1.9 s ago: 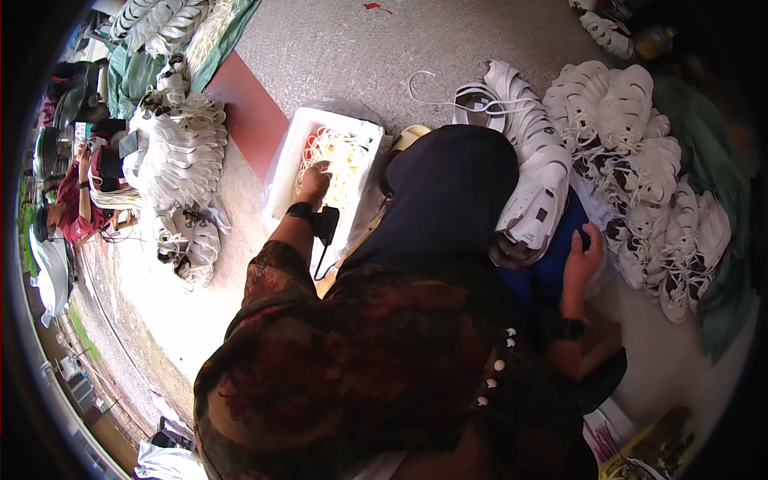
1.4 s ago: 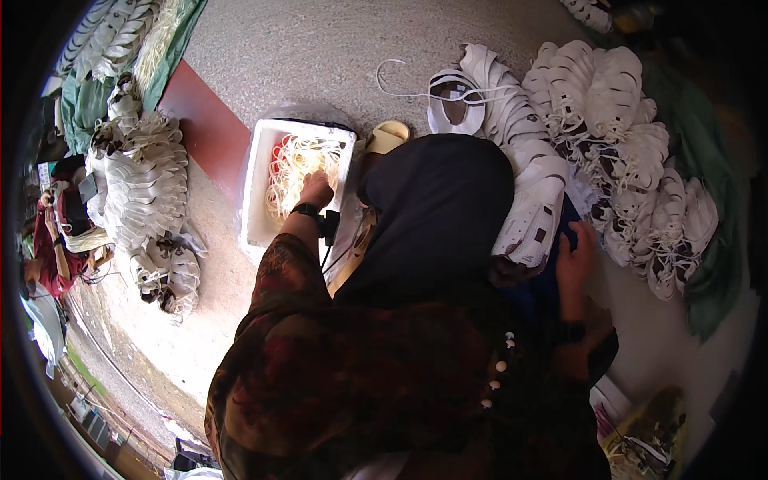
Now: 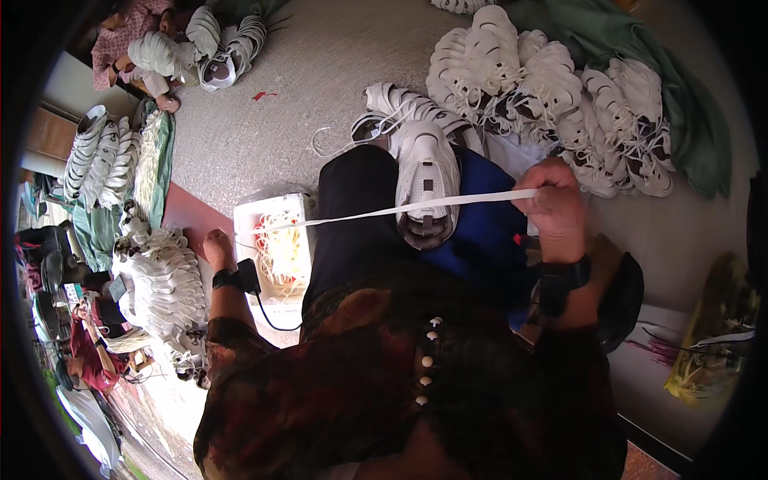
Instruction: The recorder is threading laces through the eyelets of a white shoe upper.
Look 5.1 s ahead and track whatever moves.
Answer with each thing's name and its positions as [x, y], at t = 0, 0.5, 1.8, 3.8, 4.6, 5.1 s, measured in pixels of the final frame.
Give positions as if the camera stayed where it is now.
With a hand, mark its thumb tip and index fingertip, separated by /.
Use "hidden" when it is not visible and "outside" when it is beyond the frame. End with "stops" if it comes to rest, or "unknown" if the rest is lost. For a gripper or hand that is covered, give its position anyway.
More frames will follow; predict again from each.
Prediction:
white flat shoelace: [390, 211] [422, 200] [420, 166] [423, 161] [413, 163] [409, 162]
left hand: [224, 231]/[223, 228] [391, 203]/[391, 204] [402, 167]/[401, 166] [417, 162]/[414, 159] [385, 168]/[382, 164] [353, 174]/[350, 173]
right hand: [527, 194]/[520, 199] [449, 204]/[451, 211] [431, 168]/[443, 164] [436, 162]/[436, 159] [444, 166]/[444, 165] [454, 159]/[454, 160]

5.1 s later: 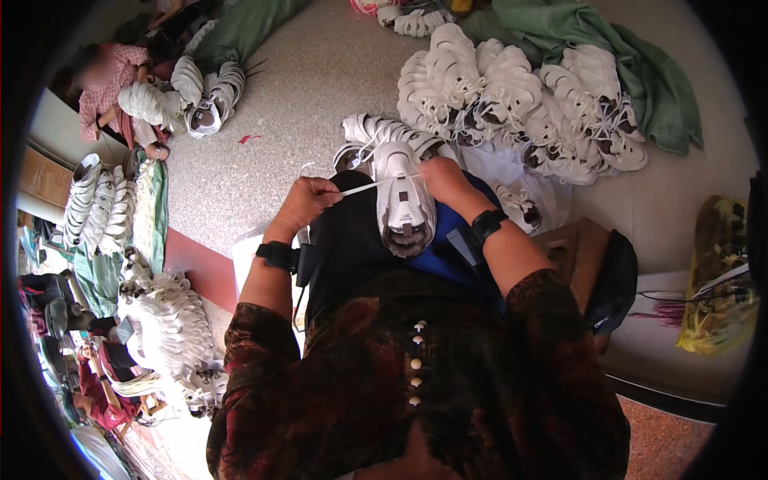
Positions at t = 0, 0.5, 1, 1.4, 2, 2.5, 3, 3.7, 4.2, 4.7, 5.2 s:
white flat shoelace: [386, 181] [400, 178] [390, 181] [393, 183] [388, 185] [341, 195] [347, 191] stops
left hand: [337, 198]/[335, 198] [228, 224]/[229, 224] [180, 300]/[179, 302] [258, 272]/[255, 276] [296, 258]/[293, 264] [404, 185]/[410, 184] [410, 191]/[403, 191] stops
right hand: [428, 173]/[429, 173] [671, 159]/[671, 164] [542, 159]/[543, 161] [420, 174]/[430, 177] [412, 174]/[415, 171] [414, 190]/[413, 183] [422, 190]/[414, 186] [420, 188]/[416, 186] [421, 188]/[422, 187] [417, 187]/[414, 184] [408, 174]/[411, 176]

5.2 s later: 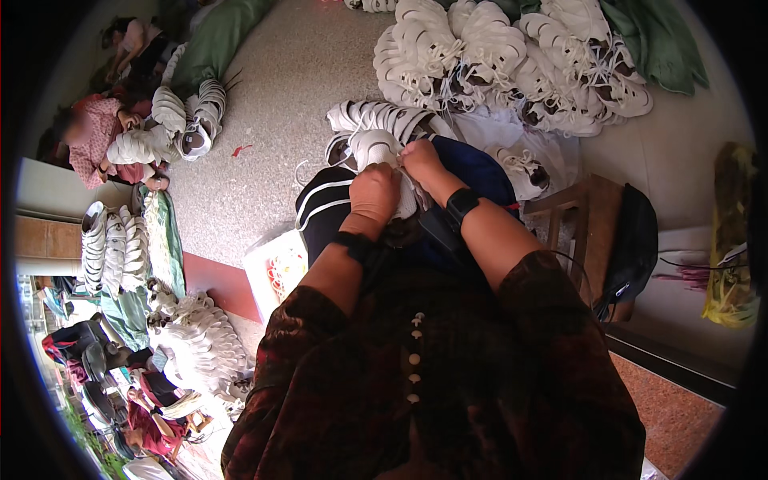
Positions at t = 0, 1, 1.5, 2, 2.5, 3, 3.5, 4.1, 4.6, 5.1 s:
white flat shoelace: [332, 186] [333, 185] [335, 183] [350, 180] [360, 176] [373, 175] [384, 179] [375, 180] [403, 145] [414, 193]
left hand: [395, 173]/[387, 178] [396, 172]/[389, 177] [398, 172]/[392, 174] [305, 202]/[309, 201] [351, 176]/[351, 175] [375, 170]/[369, 168] [377, 171]/[370, 172] [367, 183]/[372, 174] [376, 182]/[377, 178] [384, 197]/[381, 197]
right hand: [396, 158]/[399, 159] [405, 172]/[408, 170] [412, 167]/[407, 165] [387, 174]/[389, 176] [389, 187]/[383, 174] [388, 187]/[384, 169] [391, 170]/[387, 168] [382, 181]/[384, 178] [461, 101]/[455, 111] [425, 154]/[419, 147]

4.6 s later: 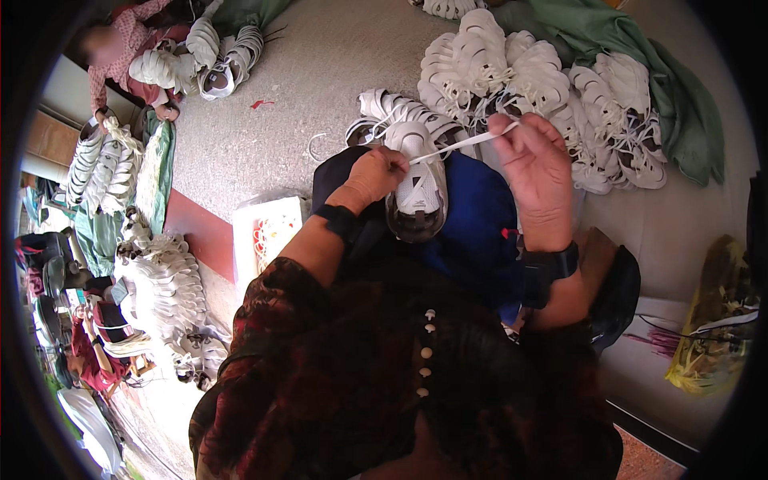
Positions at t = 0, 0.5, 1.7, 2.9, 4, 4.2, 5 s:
white flat shoelace: [450, 148] [442, 195] [419, 171] [540, 127] [526, 147] [526, 141] [527, 148]
left hand: [403, 174]/[405, 170] [409, 190]/[405, 189] [412, 174]/[415, 167] [401, 162]/[399, 159] [408, 154]/[406, 148] [408, 149]/[409, 145] [392, 145]/[394, 140]
right hand: [529, 129]/[522, 135] [468, 163]/[464, 155] [417, 183]/[417, 191] unknown

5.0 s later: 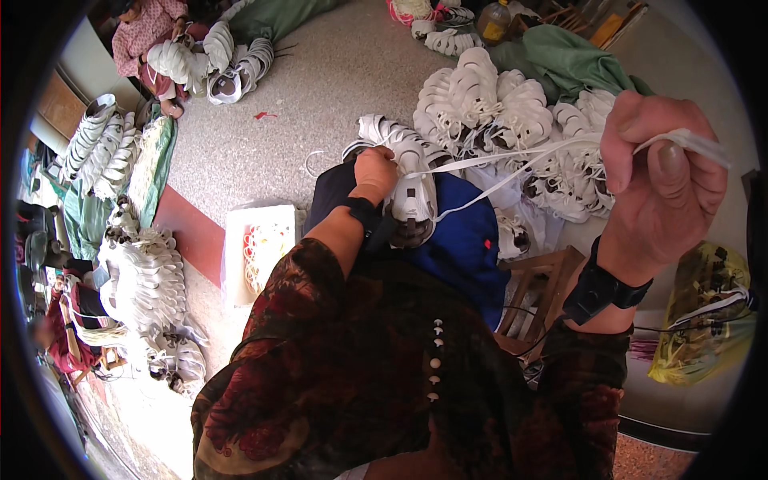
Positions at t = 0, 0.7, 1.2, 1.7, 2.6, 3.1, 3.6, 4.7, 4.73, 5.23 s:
white flat shoelace: [510, 157] [503, 160] [386, 211] [392, 212] [391, 206] [394, 208] [392, 207] [388, 219] [388, 219] [388, 206]
left hand: [389, 162]/[391, 158] [382, 157]/[385, 153] [428, 216]/[419, 215] [427, 228]/[411, 228] [434, 222]/[421, 225] [437, 226]/[421, 228] [435, 227]/[426, 227] [443, 250]/[430, 250] [443, 249]/[432, 249] [438, 226]/[430, 231]
right hand: [678, 152]/[635, 123] [707, 139]/[669, 118] [413, 125]/[405, 121] [416, 178]/[418, 179] [421, 176]/[423, 177] [427, 177]/[429, 177] [424, 175]/[424, 176] [426, 171]/[428, 178] [426, 173]/[427, 179] [420, 213]/[425, 211]

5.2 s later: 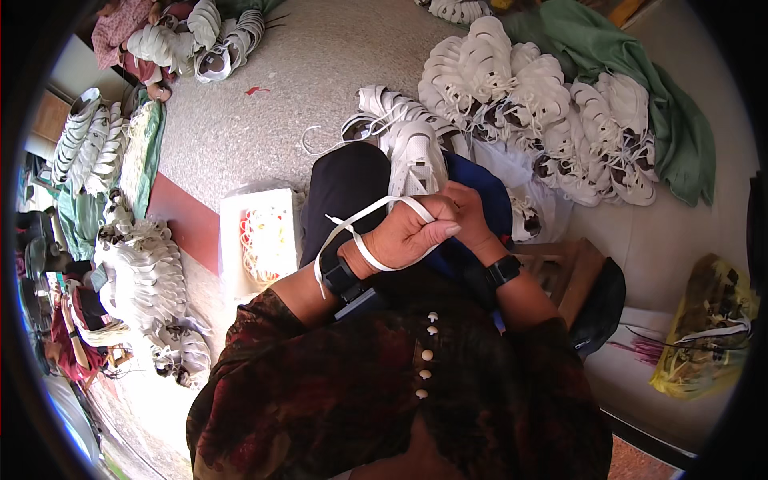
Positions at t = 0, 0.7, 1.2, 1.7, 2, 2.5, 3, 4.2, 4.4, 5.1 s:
white flat shoelace: [396, 200] [395, 197] [401, 176] [422, 171] [420, 173] [421, 173] [423, 167] [417, 167] [413, 168] [423, 172]
left hand: [456, 233]/[445, 235] [455, 224]/[440, 227] [239, 168]/[249, 182] [276, 206]/[271, 207] [405, 166]/[397, 157] [382, 176]/[380, 174] [207, 221]/[206, 222] [396, 180]/[390, 182] [397, 181]/[389, 183] [423, 176]/[421, 174]
right hand: [431, 204]/[436, 201] [421, 163]/[419, 164] [474, 177]/[485, 193] [498, 194]/[504, 188] [425, 187]/[434, 173] [432, 186]/[438, 175] [585, 195]/[586, 196] [435, 167]/[446, 171] [434, 168]/[440, 170] [433, 177]/[433, 175]

